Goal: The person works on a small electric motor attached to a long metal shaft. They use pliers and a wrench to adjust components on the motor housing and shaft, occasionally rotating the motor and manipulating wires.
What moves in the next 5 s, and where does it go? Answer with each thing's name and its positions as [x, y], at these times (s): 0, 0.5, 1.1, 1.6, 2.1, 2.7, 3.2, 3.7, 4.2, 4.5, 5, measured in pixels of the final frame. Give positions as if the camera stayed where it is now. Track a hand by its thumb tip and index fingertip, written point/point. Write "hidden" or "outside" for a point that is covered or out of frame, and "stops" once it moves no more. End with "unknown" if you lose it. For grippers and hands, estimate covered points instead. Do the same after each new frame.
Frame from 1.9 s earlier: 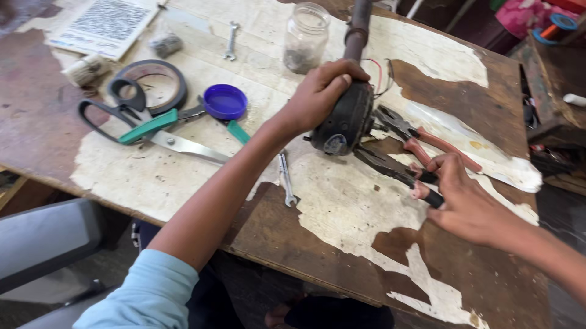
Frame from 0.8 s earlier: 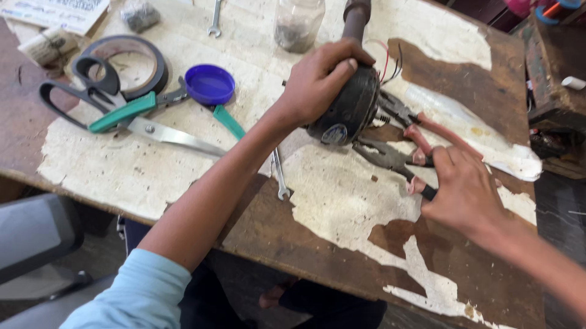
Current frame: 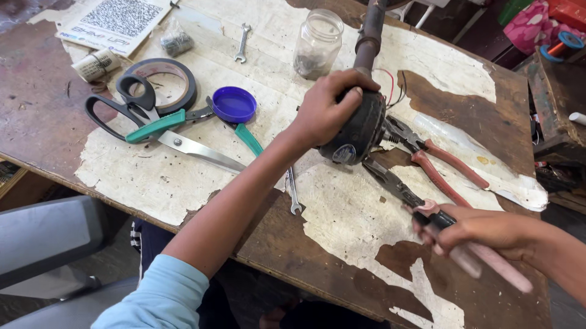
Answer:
black electric motor on a metal shaft: [355, 125] [355, 124] [354, 126] [354, 126] [356, 126] [355, 125] [356, 122] [356, 126] [349, 122] [340, 121] [342, 120]
pink-handled pliers with black tape: [421, 207] [406, 211] [441, 205] [431, 195] [426, 180] [424, 180] [423, 176] [420, 196] [414, 209] [436, 199] [425, 145]
left hand: [358, 93]/[372, 88] [357, 88]/[373, 86] [359, 91]/[373, 86] [358, 89]/[373, 86] [359, 90]/[374, 85] [358, 90]/[375, 85] [356, 89]/[373, 82] [359, 93]/[374, 85] [352, 92]/[368, 84] [343, 85]/[354, 79] [362, 100]/[340, 84]
right hand: [437, 246]/[421, 231] [408, 252]/[387, 231] [435, 244]/[432, 218] [479, 239]/[443, 203] [475, 214]/[436, 179] [463, 196]/[448, 180] [458, 202]/[466, 166] [461, 234]/[445, 192] [435, 249]/[419, 233] [449, 231]/[441, 218] [421, 183]/[412, 159]

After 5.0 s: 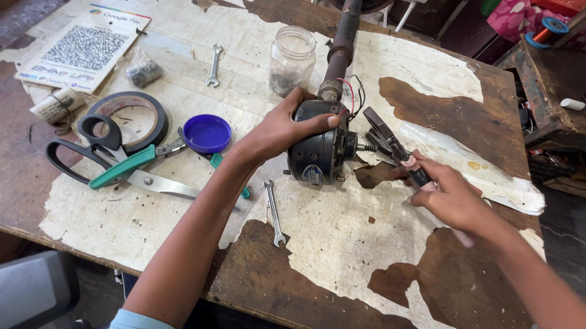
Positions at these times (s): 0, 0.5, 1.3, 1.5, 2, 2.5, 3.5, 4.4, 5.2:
black electric motor on a metal shaft: [317, 143] [297, 177] [306, 189] [319, 178] [315, 187] [310, 190] [320, 185] [318, 195] [317, 194]
pink-handled pliers with black tape: [409, 163] [390, 176] [406, 242] [422, 214] [427, 223] [422, 221] [392, 194] [381, 174] [381, 174]
silver open-ended wrench: [274, 213] [274, 213] [274, 213] [274, 213] [274, 213] [274, 213] [274, 213] [266, 186] [242, 160]
left hand: [334, 125]/[315, 103] [303, 171]/[301, 140] [299, 155]/[302, 157] [309, 136]/[309, 139] [312, 143]/[306, 141] [308, 147]/[311, 145] [313, 144]/[317, 149] [262, 197]/[284, 178] [236, 152]/[234, 144]
right hand: [407, 203]/[397, 177] [409, 214]/[396, 193] [416, 263]/[395, 241] [437, 254]/[413, 232] [455, 261]/[425, 233] [451, 252]/[423, 240] [413, 234]/[408, 217] [339, 152]/[339, 152] [341, 148]/[341, 150]

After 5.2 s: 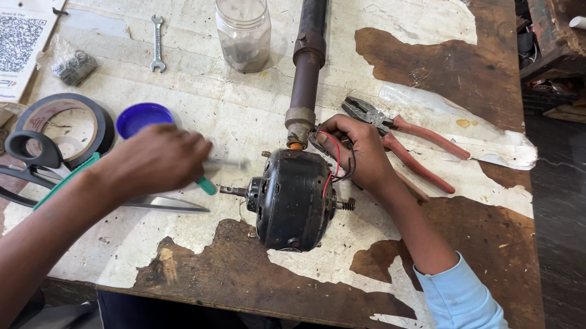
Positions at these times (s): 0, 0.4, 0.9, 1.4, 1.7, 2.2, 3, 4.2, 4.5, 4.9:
black electric motor on a metal shaft: [293, 199] [293, 199] [303, 205] [261, 201] [261, 205] [260, 201] stops
silver open-ended wrench: [216, 164] [335, 94] [353, 130] [356, 156] [330, 138] [320, 130] [301, 107] [304, 126] [326, 146] [313, 179]
left hand: [204, 161]/[201, 151] [315, 97]/[323, 89] [333, 170]/[341, 156] [269, 149]/[279, 157] [275, 154]/[280, 154] [277, 149]/[304, 140] [270, 144]/[296, 116] [271, 142]/[293, 126] [274, 150]/[294, 150] [276, 146]/[294, 148]
right hand: [318, 138]/[320, 138] [352, 100]/[327, 105] [356, 137]/[344, 138] [346, 163]/[340, 161] [332, 140]/[324, 131] [324, 133]/[317, 122] [304, 105]/[297, 55] [309, 122]/[303, 109] [322, 147]/[327, 155] [320, 188]/[331, 201]

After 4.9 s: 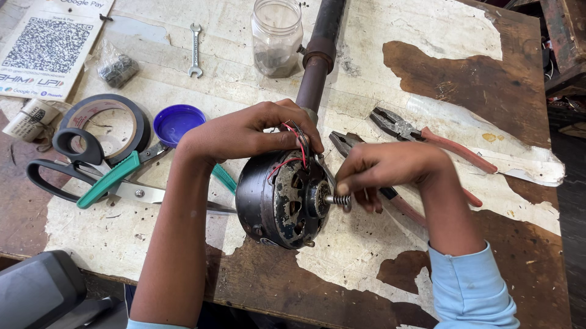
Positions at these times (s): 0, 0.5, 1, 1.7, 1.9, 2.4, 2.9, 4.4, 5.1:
silver open-ended wrench: [333, 182] [336, 185] [364, 128] [338, 125] [336, 130] [323, 112] [323, 112] [342, 135] [330, 191]
left hand: [302, 145]/[319, 149] [302, 147]/[319, 147] [303, 143]/[330, 120] [305, 147]/[326, 140] [305, 147]/[325, 144] [303, 149]/[320, 146] [314, 152]/[326, 146] [310, 150]/[326, 154] [304, 145]/[314, 152]
right hand: [340, 191]/[350, 204] [347, 201]/[350, 211] [380, 125]/[373, 118] [338, 121]/[342, 114] [340, 125]/[343, 118] [319, 106]/[316, 78] [319, 108]/[310, 79] [347, 119]/[349, 126] [341, 214]/[338, 227]

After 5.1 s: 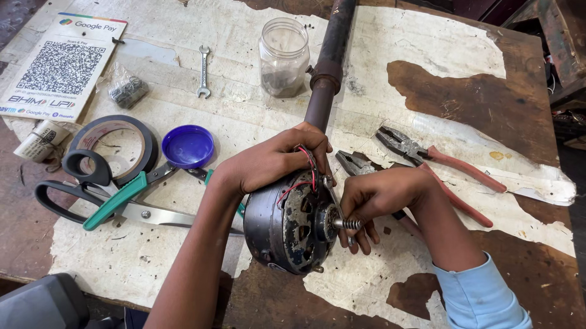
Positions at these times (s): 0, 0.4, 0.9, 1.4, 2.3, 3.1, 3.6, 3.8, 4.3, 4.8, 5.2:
silver open-ended wrench: [338, 210] [348, 212] [362, 141] [346, 146] [330, 142] [327, 139] [354, 186] [356, 190] [336, 207] [342, 216] [355, 190]
left hand: [313, 166]/[322, 172] [307, 168]/[322, 174] [316, 161]/[323, 161] [321, 174]/[330, 169] [325, 173]/[338, 180] [325, 170]/[333, 170] [313, 168]/[325, 172] [318, 172]/[323, 172] [323, 171]/[321, 169] [319, 169]/[317, 167] [317, 170]/[321, 163]
right hand: [350, 234]/[347, 247] [364, 231]/[362, 238] [384, 137]/[370, 135] [360, 138]/[352, 127] [320, 132]/[324, 101] [315, 128]/[315, 110] [347, 176]/[365, 202] [347, 182]/[362, 210] [340, 207]/[358, 232] [344, 244]/[366, 254] [357, 202]/[352, 201]

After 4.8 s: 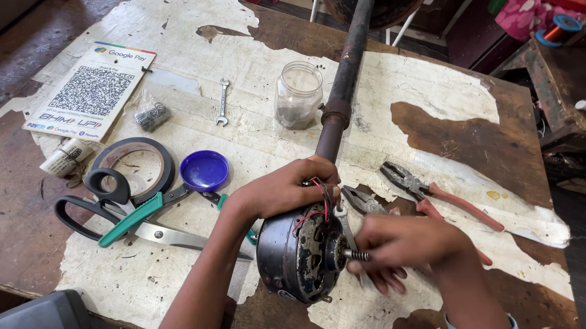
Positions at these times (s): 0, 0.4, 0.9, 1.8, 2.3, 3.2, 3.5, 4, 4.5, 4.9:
silver open-ended wrench: [351, 241] [363, 217] [368, 179] [354, 195] [349, 206] [324, 200] [333, 180] [340, 173] [341, 175] [349, 174]
left hand: [334, 195]/[330, 192] [331, 196]/[333, 190] [331, 192]/[335, 190] [323, 198]/[340, 194] [325, 199]/[338, 194] [325, 195]/[340, 179] [323, 197]/[336, 186] [326, 195]/[340, 180] [333, 195]/[348, 189] [328, 195]/[341, 190]
right hand: [353, 269]/[373, 280] [366, 229]/[360, 228] [372, 175]/[372, 169] [354, 192]/[349, 194] [349, 218]/[343, 215] [328, 209]/[323, 197] [328, 184]/[328, 181] [335, 161]/[334, 161] [335, 166]/[332, 151] [347, 157]/[348, 141]

